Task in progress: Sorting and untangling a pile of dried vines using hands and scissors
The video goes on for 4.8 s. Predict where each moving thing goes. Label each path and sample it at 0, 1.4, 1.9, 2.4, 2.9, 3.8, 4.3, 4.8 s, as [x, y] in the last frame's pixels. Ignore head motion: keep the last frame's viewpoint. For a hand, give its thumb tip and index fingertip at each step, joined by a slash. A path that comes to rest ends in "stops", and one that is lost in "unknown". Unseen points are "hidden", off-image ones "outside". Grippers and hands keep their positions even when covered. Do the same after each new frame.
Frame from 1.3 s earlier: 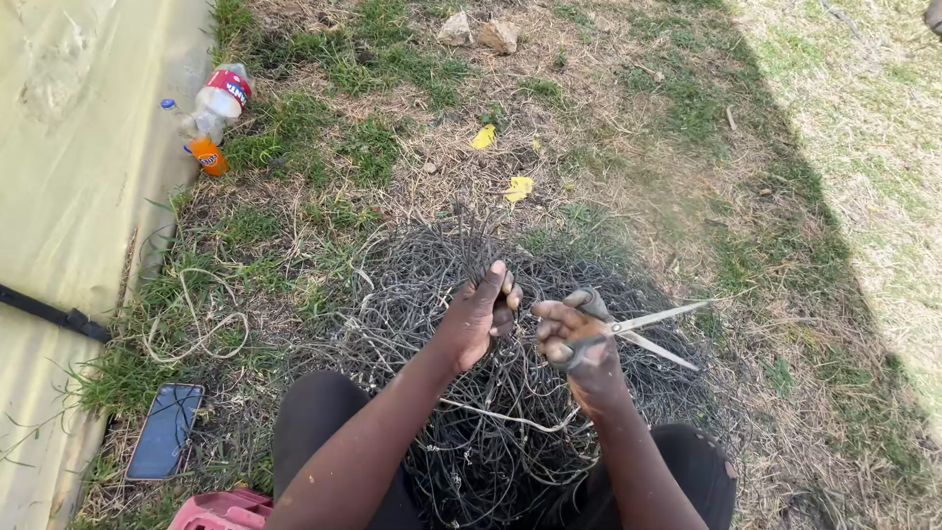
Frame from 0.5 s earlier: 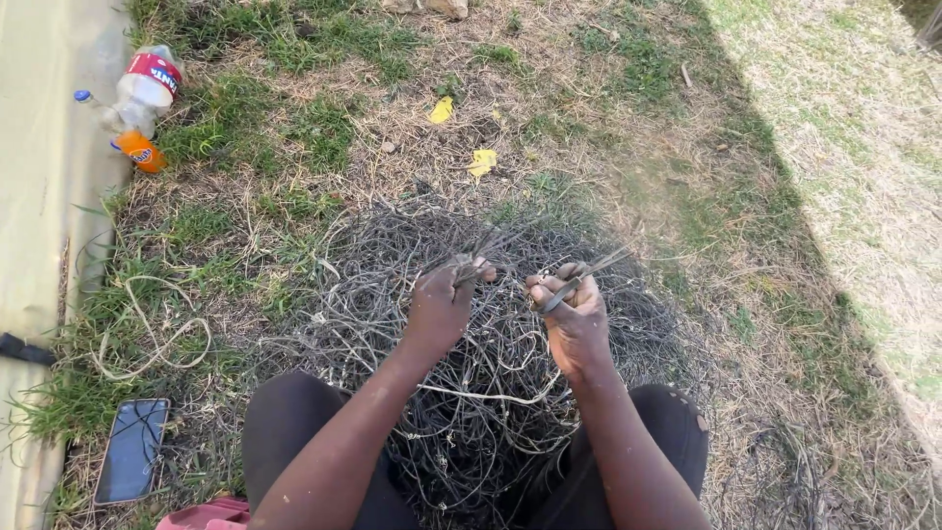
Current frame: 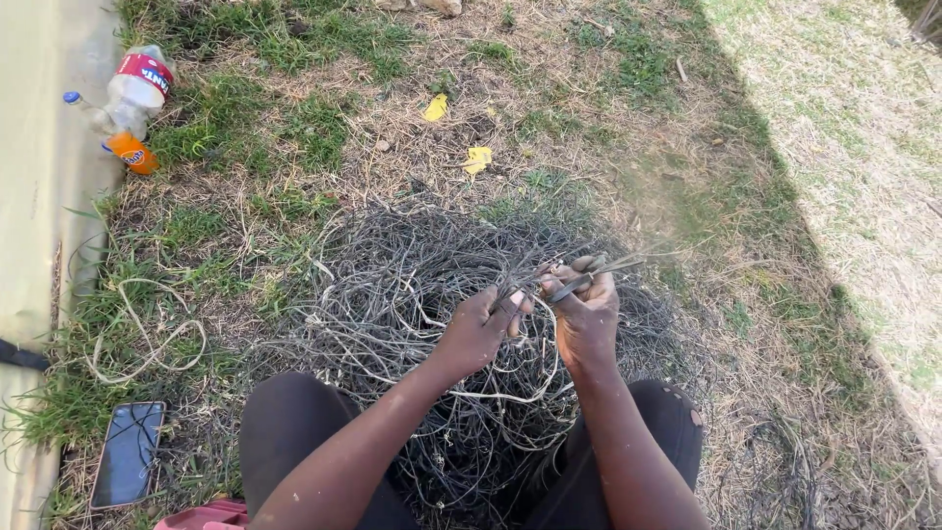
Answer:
scissors with grey-green handles: [601, 269] [660, 256] [622, 253] [565, 280] [557, 291] [527, 284] [696, 235] [553, 271]
bundle of dark dried vine strands: [503, 297] [447, 272] [460, 276] [457, 273] [477, 287] [438, 252] outside [261, 237]
left hand: [515, 299]/[527, 316] [469, 270]/[484, 290] [481, 270]/[497, 289] [473, 268]/[499, 282] [488, 285]/[501, 301] [451, 253]/[471, 266] outside [275, 218]/[296, 218]
right hand: [548, 280]/[578, 266] [622, 250]/[657, 246] [587, 260]/[620, 249] [529, 288]/[559, 274] [518, 297]/[540, 279] [496, 314]/[516, 281] [672, 244]/[675, 232] [520, 276]/[547, 255]

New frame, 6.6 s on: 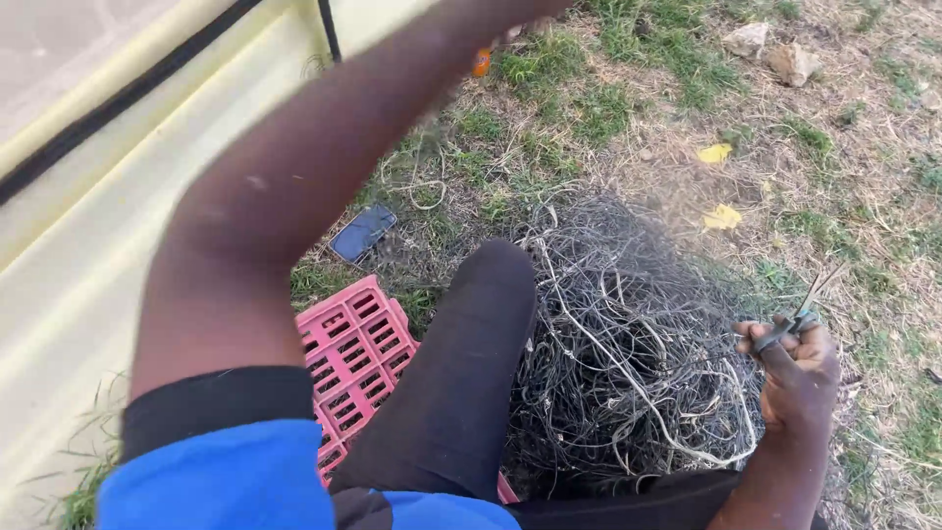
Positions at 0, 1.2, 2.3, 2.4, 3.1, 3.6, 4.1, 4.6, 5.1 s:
scissors with grey-green handles: [799, 317] [681, 317] [730, 297] [697, 300] [669, 321] [684, 318] [723, 318] [742, 316] [798, 360]
bundle of dark dried vine strands: [434, 125] [690, 241] [702, 246] [692, 240] [670, 246] [678, 255] [691, 288] [692, 284] [676, 272]
left hand: [630, 24]/[616, 39] [701, 244]/[689, 259] [717, 247]/[706, 263] [708, 237]/[701, 257] [692, 243]/[670, 243] [705, 249]/[698, 278] [714, 288]/[698, 313] [719, 284]/[703, 305] [702, 267]/[688, 289]
right hand: [751, 332]/[777, 321] [682, 343]/[633, 353] [734, 327]/[677, 345] [708, 330]/[652, 349] [691, 348]/[630, 369] [690, 344]/[640, 357] [745, 351]/[670, 348] [777, 356]/[700, 353] [742, 337]/[748, 324]

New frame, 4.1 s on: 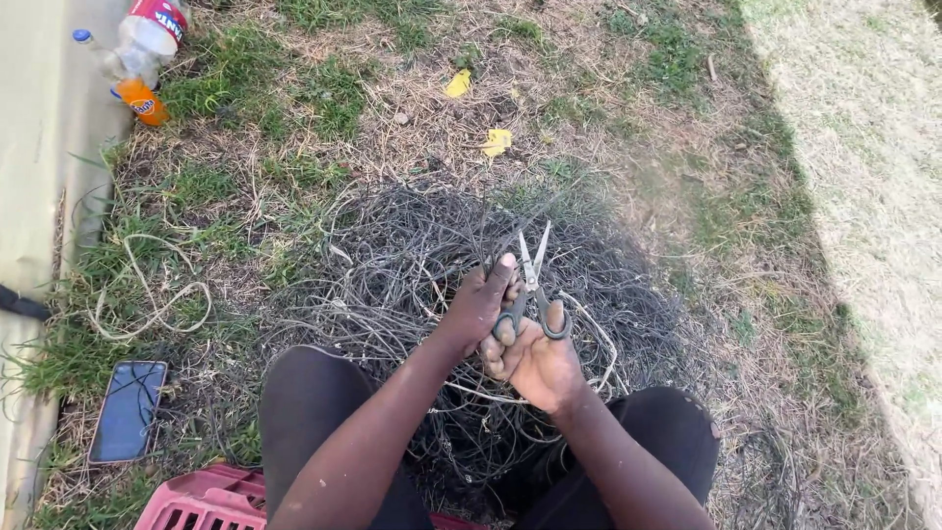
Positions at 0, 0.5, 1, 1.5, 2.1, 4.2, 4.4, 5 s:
scissors with grey-green handles: [531, 283] [542, 283] [603, 292] [544, 271] [543, 277] [514, 274] [534, 277] [532, 284]
bundle of dark dried vine strands: [492, 269] [489, 268] [469, 267] [335, 194] [415, 256] hidden [403, 263] [501, 297]
left hand: [509, 258]/[511, 287] [510, 254]/[510, 280] [487, 249]/[488, 276] [349, 204]/[341, 193] [431, 248]/[431, 260] unknown
right hand: [563, 303]/[507, 338] [586, 302]/[529, 341] [552, 302]/[552, 278] [517, 292]/[533, 269] [512, 292]/[528, 276] [499, 294]/[511, 275] [512, 294]/[534, 275] [526, 287]/[544, 272]

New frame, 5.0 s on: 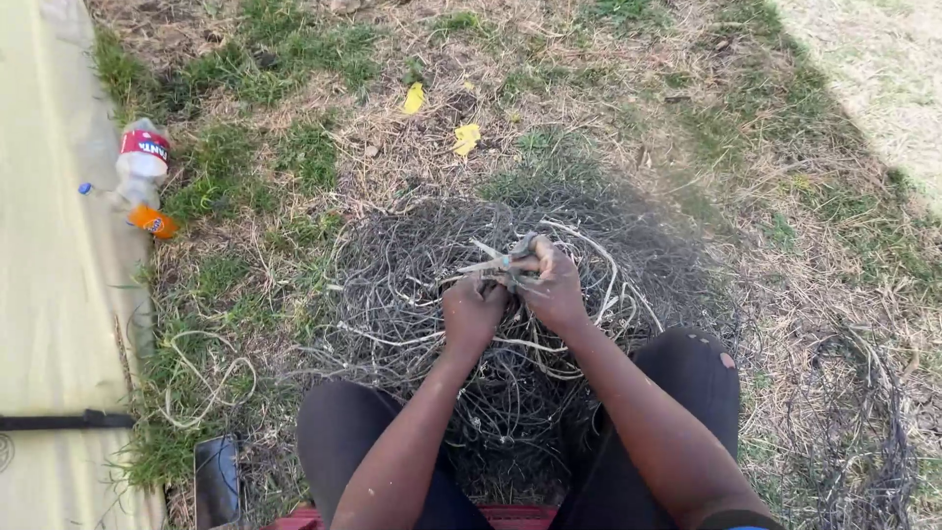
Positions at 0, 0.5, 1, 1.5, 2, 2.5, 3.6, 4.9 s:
scissors with grey-green handles: [505, 264] [487, 276] [541, 231] [513, 263] [498, 276] [690, 208] [525, 260] [536, 250]
bundle of dark dried vine strands: [483, 286] [445, 297] [278, 297] [410, 271] [380, 267] [279, 285] [466, 307] [271, 294]
left hand: [505, 282]/[498, 291] [466, 280]/[466, 286] [287, 269]/[302, 288] [430, 256]/[436, 270] [404, 250]/[414, 259] [296, 257]/[305, 273] [476, 306]/[485, 329] [274, 274]/[318, 277]
right hand: [499, 269]/[513, 249] [488, 301]/[499, 275] [530, 264]/[556, 250] [483, 290]/[502, 258] [490, 301]/[504, 272] [658, 251]/[664, 217] [500, 286]/[519, 257] [512, 276]/[520, 256]

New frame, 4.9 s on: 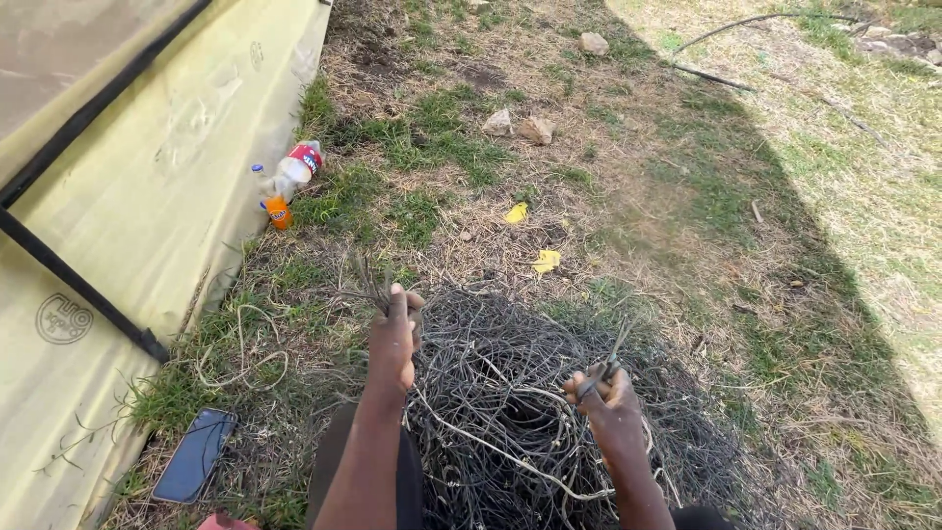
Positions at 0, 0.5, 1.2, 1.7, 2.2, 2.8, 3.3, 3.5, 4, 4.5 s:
scissors with grey-green handles: [606, 367] [518, 381] [636, 363] [708, 366] [766, 391] [565, 372] [732, 383] [586, 374] [544, 384] [579, 368]
bundle of dark dried vine strands: [383, 300] [430, 314] [482, 341] [496, 347] [406, 313] [508, 355] [458, 327] [503, 348] [485, 340] [480, 337]
left hand: [395, 286]/[421, 305] [439, 302]/[461, 328] [491, 341]/[501, 349] [503, 354]/[505, 354] [428, 307]/[423, 328] [526, 362]/[529, 361] [474, 321]/[488, 338] [529, 343]/[543, 347] [505, 334]/[525, 351] [502, 326]/[517, 354]
right hand: [579, 378]/[589, 366] [499, 409]/[520, 395] [592, 378]/[609, 363] [661, 374]/[681, 355] [714, 379]/[751, 366] [549, 382]/[566, 368] [704, 363]/[730, 369] [563, 370]/[579, 363] [517, 397]/[531, 386] [544, 380]/[565, 365]

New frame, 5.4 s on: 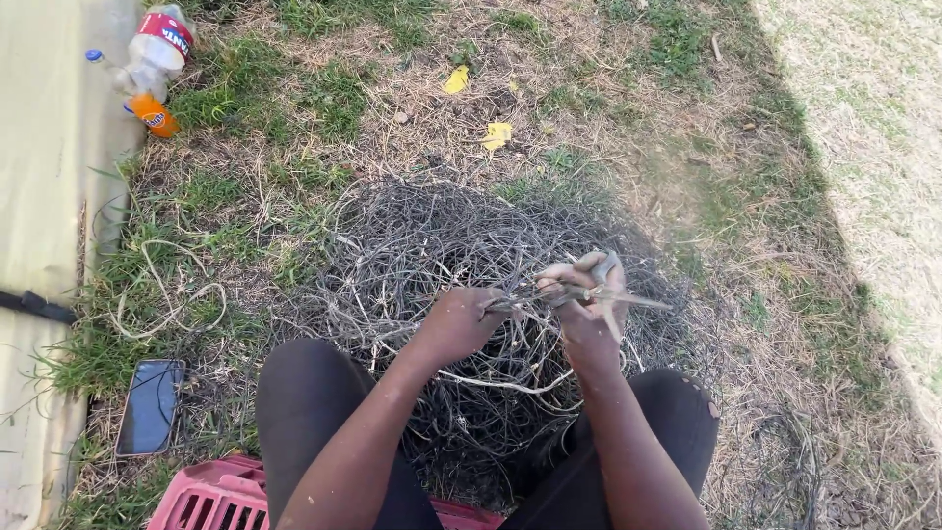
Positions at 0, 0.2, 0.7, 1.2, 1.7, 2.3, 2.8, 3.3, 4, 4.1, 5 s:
scissors with grey-green handles: [601, 294] [652, 283] [655, 275] [569, 268] [782, 273] [619, 242] [780, 257] [588, 247] [615, 255] [601, 245] [534, 266]
bundle of dark dried vine strands: [497, 305] [506, 318] [477, 303] [431, 268] [229, 261] [381, 250] [21, 395] [441, 259] [408, 229] [422, 235] [446, 238]
left hand: [506, 316]/[508, 308] [522, 330]/[521, 350] [501, 301]/[512, 341] [446, 250]/[482, 274] [195, 241]/[239, 247] [395, 239]/[417, 253] [133, 236]/[166, 247] [441, 265]/[445, 263] [426, 224]/[440, 258] [441, 234]/[451, 267] [458, 243]/[468, 249]
right hand: [557, 274]/[574, 269] [581, 269]/[609, 264] [602, 259]/[635, 257] [534, 288]/[529, 276] [746, 254]/[733, 263] [580, 256]/[583, 254] [741, 243]/[728, 260] [546, 256]/[546, 251] [583, 258]/[599, 248] [557, 262]/[595, 238] [520, 297]/[515, 315]

